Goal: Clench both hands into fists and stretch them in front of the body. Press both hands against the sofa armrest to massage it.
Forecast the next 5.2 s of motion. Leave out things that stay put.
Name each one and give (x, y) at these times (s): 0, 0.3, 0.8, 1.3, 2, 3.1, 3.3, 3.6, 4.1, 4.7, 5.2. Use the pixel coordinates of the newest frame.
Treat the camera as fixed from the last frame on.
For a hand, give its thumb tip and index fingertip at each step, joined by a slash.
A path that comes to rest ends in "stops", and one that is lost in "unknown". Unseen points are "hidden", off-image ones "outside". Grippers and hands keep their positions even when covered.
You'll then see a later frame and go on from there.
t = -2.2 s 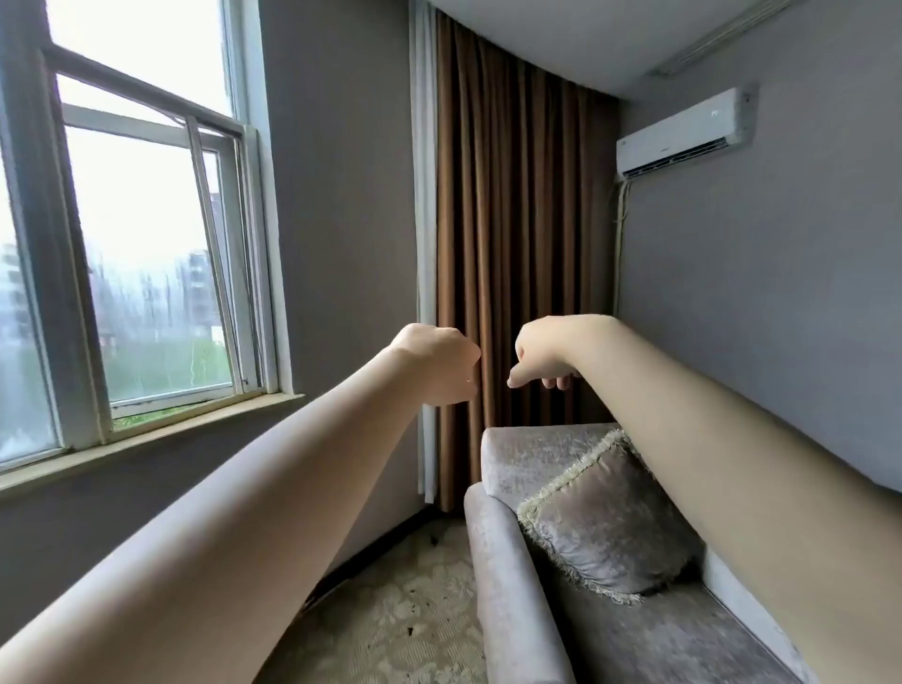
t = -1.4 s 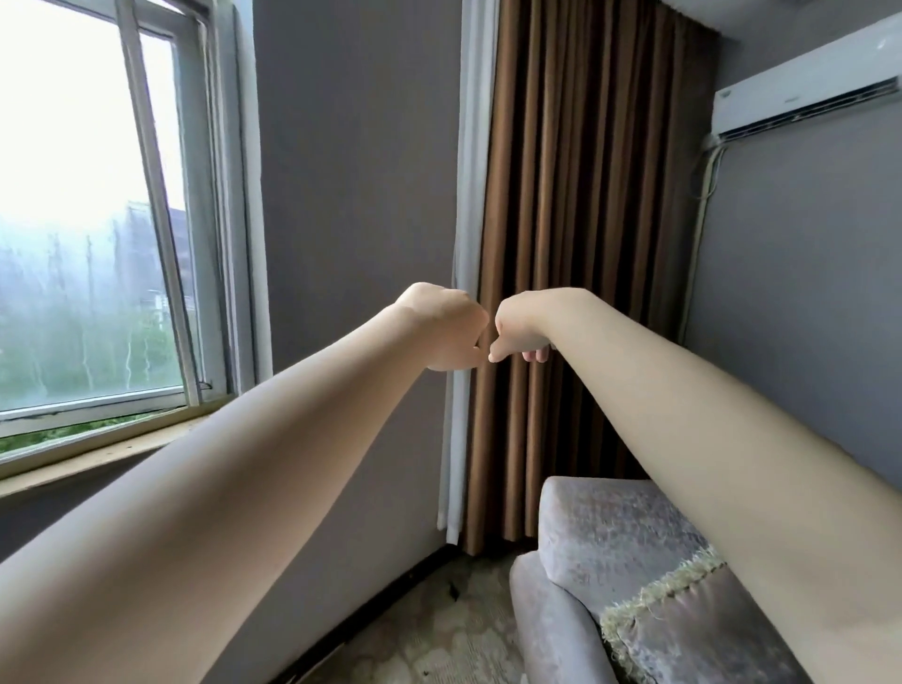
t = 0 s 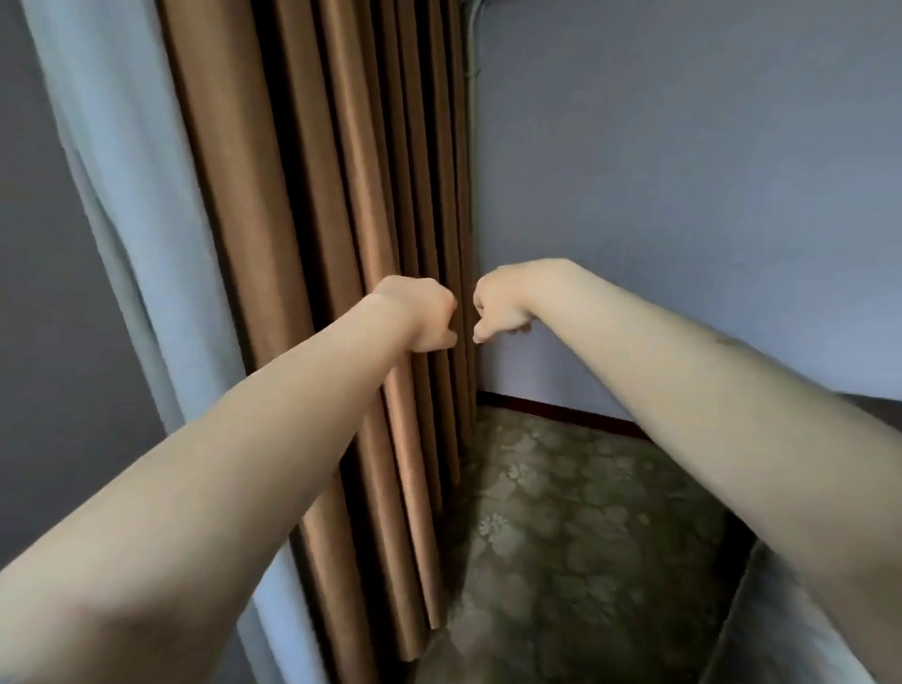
grey velvet armchair: (789, 635) (789, 635) (789, 635) (789, 635) outside outside outside outside outside outside outside
left hand: (456, 329)/(439, 320) (545, 336)/(541, 325) (703, 399)/(700, 395) (798, 441)/(812, 433) (892, 492)/(837, 444) (898, 499)/(900, 480) (901, 505)/outside outside outside (901, 512)/outside outside
right hand: (473, 337)/(504, 335) (564, 341)/(590, 341) (786, 436)/(824, 445) (828, 465)/(872, 476) (833, 472)/(879, 512) (801, 495)/(892, 520) (810, 504)/(901, 526) (831, 496)/(898, 527) (842, 502)/(894, 533) outside outside

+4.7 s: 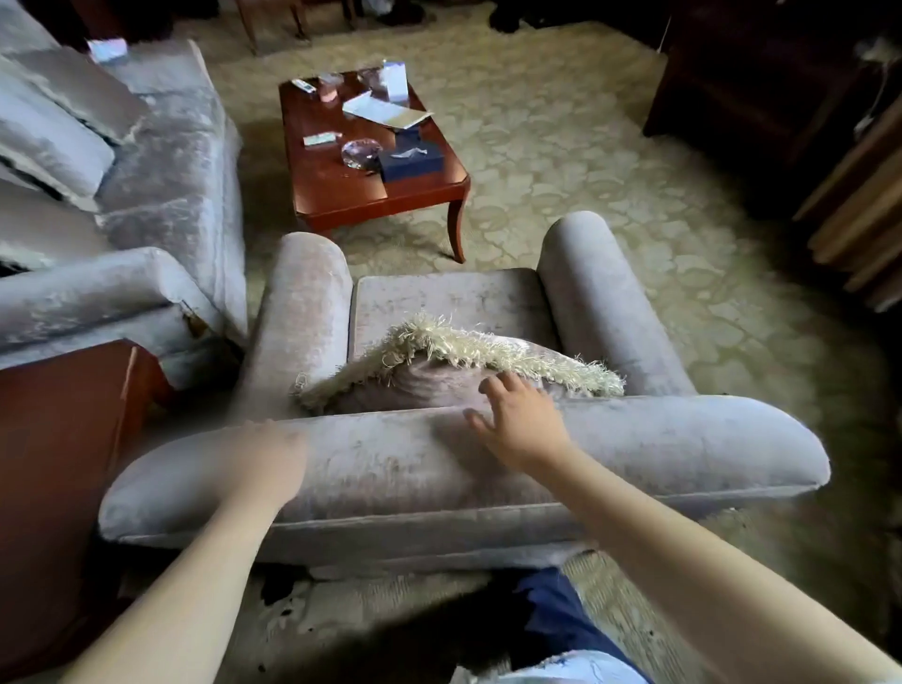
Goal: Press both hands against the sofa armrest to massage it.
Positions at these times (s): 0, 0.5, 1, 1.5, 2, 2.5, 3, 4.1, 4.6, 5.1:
grey velvet armchair: (458, 402) (465, 401) (485, 386) (487, 380) (488, 372) (492, 378) (494, 366) (478, 377) (460, 356) (459, 363)
left hand: (292, 430)/(268, 423) (598, 407)/(565, 397) (626, 397)/(599, 391) (644, 377)/(610, 377) (650, 363)/(621, 360) (649, 377)/(620, 389) (650, 348)/(625, 362) (337, 428)/(309, 406) (302, 413)/(294, 421) (306, 406)/(294, 407)
right hand: (467, 410)/(484, 392) (620, 397)/(625, 405) (648, 394)/(653, 403) (665, 371)/(671, 385) (675, 360)/(684, 370) (687, 365)/(694, 376) (697, 355)/(700, 359) (343, 417)/(370, 411) (320, 415)/(341, 418) (334, 397)/(354, 395)

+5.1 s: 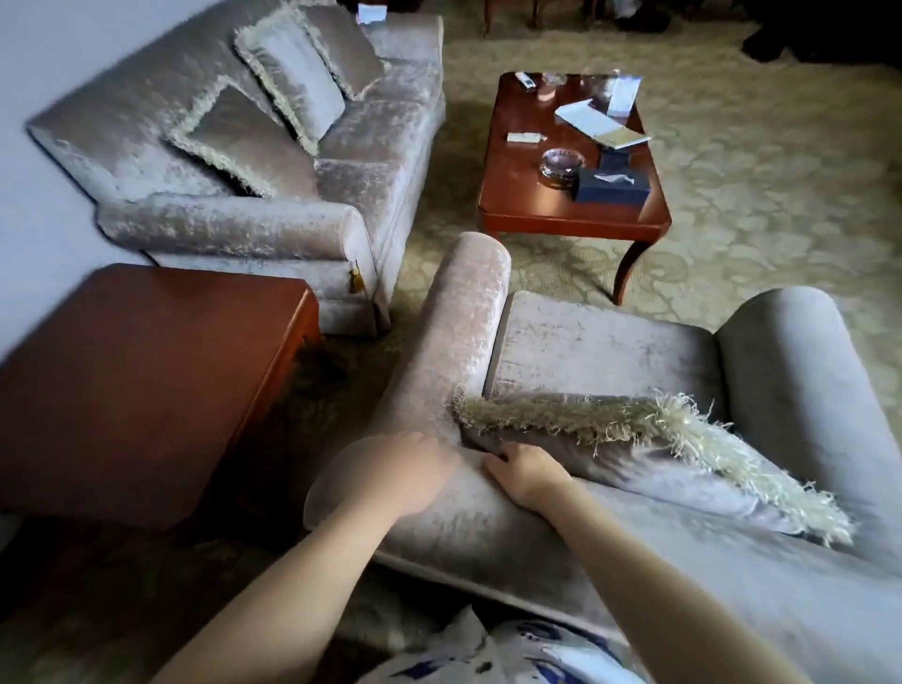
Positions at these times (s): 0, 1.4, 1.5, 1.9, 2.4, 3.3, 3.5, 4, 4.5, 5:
grey velvet armchair: (613, 458) (707, 516) (707, 509) (700, 491) (705, 500) (735, 483) (733, 471) (805, 499) (821, 502) (782, 490)
left hand: (451, 451)/(432, 436) (811, 591)/(728, 530) (803, 576)/(721, 522) (759, 529)/(690, 505) (741, 523)/(672, 499) (791, 488)/(738, 493) (787, 482)/(728, 477) (866, 511)/(780, 486) (876, 511)/(789, 484) (772, 502)/(714, 484)
right hand: (479, 452)/(494, 450) outside/(901, 584) outside/(898, 586) (841, 571)/(830, 590) (835, 563)/(829, 593) outside/(900, 530) (896, 515)/(892, 533) outside outside (762, 496)/(736, 495)

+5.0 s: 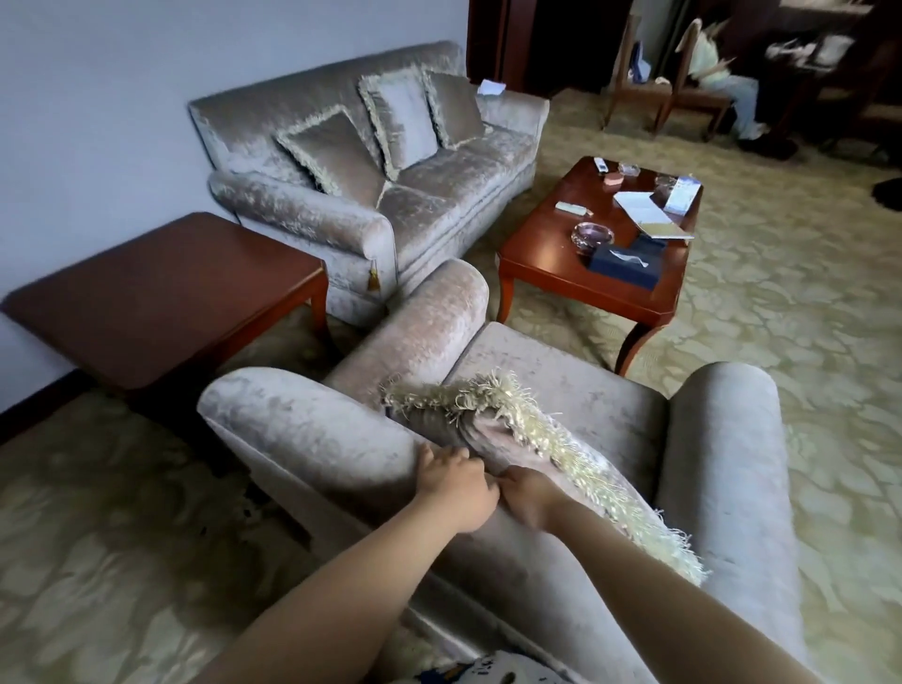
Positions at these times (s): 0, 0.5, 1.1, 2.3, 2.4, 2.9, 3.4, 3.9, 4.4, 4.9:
grey velvet armchair: (521, 479) (455, 420) (454, 383) (448, 410) (450, 423) (482, 444) (543, 477) (562, 463) (564, 473) (558, 476)
left hand: (492, 474)/(471, 457) (319, 394)/(319, 369) (320, 358)/(315, 350) (304, 366)/(304, 349) (300, 374)/(303, 355) (425, 437)/(421, 411) (641, 570)/(605, 522) (653, 569)/(626, 545) (671, 564)/(642, 546) (666, 571)/(634, 539)
right hand: (498, 475)/(495, 480) (331, 392)/(353, 398) (335, 362)/(348, 382) (350, 384)/(369, 392) (359, 396)/(378, 409) (449, 451)/(469, 466) (667, 581)/(672, 597) (675, 576)/(673, 589) (704, 584)/(709, 605) (709, 598)/(717, 613)

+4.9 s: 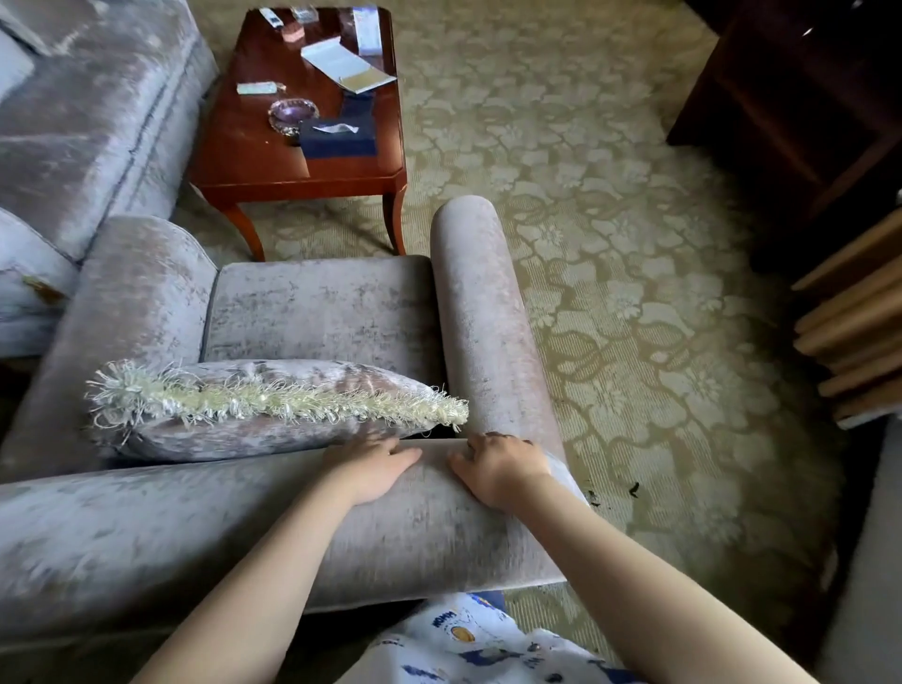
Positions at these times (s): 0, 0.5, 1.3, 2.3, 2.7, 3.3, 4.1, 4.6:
grey velvet armchair: (289, 430) (292, 419) (268, 461) (194, 398) (184, 424) (183, 441) (288, 416) (304, 396)
left hand: (420, 446)/(401, 429) (423, 437)/(406, 428) (244, 470)/(231, 454) (27, 458)/(37, 470) outside/(14, 468) (119, 469)/(138, 454) (421, 443)/(409, 445) (436, 420)/(433, 433)
right hand: (452, 449)/(473, 448) (467, 439)/(485, 448) (319, 454)/(357, 445) (90, 459)/(137, 466) (106, 460)/(144, 454) (179, 459)/(233, 454) (440, 441)/(451, 441) (449, 416)/(465, 429)

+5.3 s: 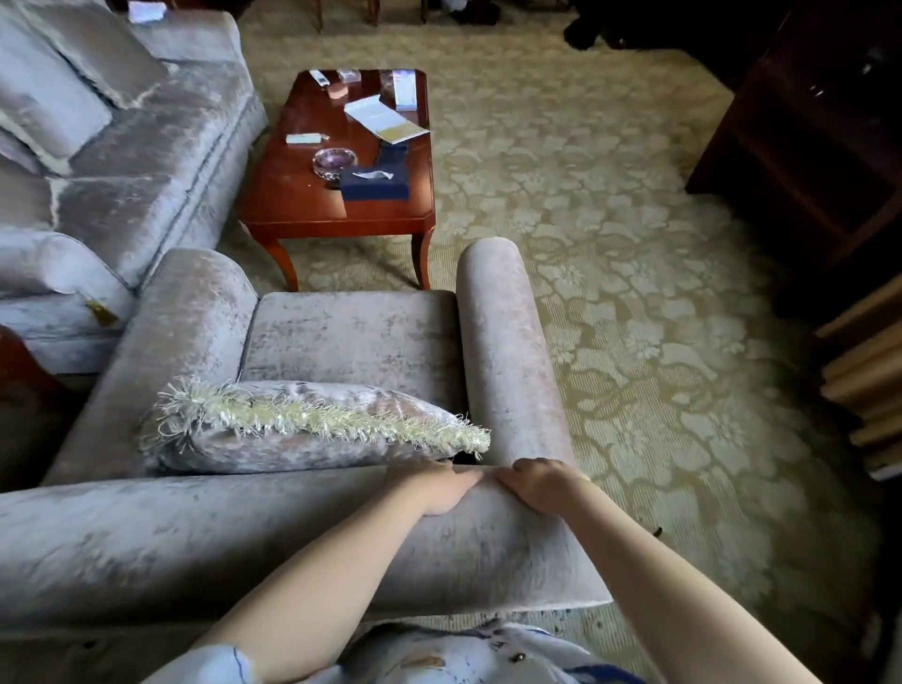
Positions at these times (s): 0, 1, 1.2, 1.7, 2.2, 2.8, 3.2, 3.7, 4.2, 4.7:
grey velvet armchair: (324, 444) (352, 438) (350, 458) (321, 509) (329, 531) (323, 500) (220, 493) (156, 466) (123, 427) (150, 456)
left hand: (482, 468)/(448, 458) (499, 455)/(469, 463) (482, 454)/(449, 443) (285, 563)/(248, 508) (280, 577)/(240, 526) (265, 540)/(229, 516) (34, 555)/(5, 528) outside outside outside
right hand: (496, 468)/(517, 471) (501, 461)/(508, 472) (493, 451)/(503, 457) (393, 488)/(387, 470) (390, 504)/(384, 487) (336, 500)/(353, 496) (47, 536)/(66, 520) outside/(13, 526) outside outside/(51, 488)

